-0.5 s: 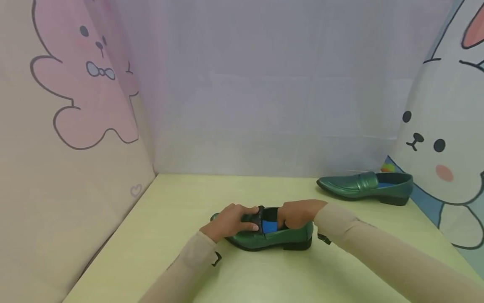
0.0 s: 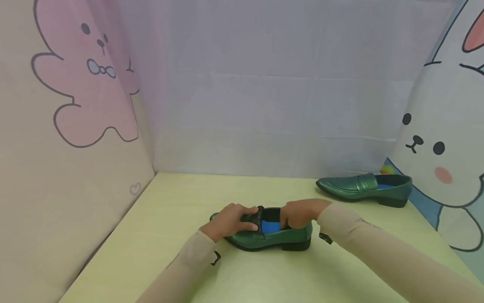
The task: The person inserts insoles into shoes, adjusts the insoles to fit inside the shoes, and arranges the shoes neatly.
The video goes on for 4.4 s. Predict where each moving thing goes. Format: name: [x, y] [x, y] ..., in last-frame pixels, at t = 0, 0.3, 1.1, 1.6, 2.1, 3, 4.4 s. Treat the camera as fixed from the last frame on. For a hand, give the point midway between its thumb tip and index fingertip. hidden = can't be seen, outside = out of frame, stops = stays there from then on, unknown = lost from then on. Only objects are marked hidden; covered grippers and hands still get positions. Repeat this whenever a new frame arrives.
left hand: [257, 219] [258, 220] [257, 219] [257, 219] [257, 219] [271, 216] [248, 226]
right hand: [290, 226] [291, 224] [287, 225] [276, 220] [285, 223] [285, 223] [276, 221]

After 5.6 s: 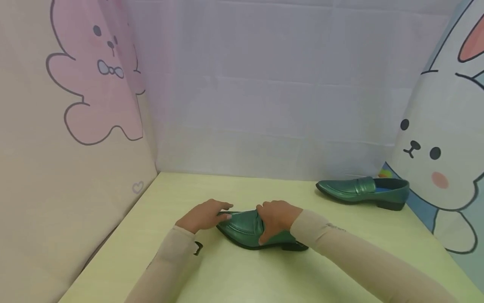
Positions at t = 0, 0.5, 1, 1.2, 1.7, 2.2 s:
metallic green loafer: [262, 231] [266, 231] [304, 222] [319, 217] [351, 216] [374, 216]
left hand: [231, 214] [222, 202] [227, 201] [228, 206] [233, 213] [232, 216]
right hand: [258, 228] [264, 227] [302, 216] [316, 213] [348, 211] [370, 212]

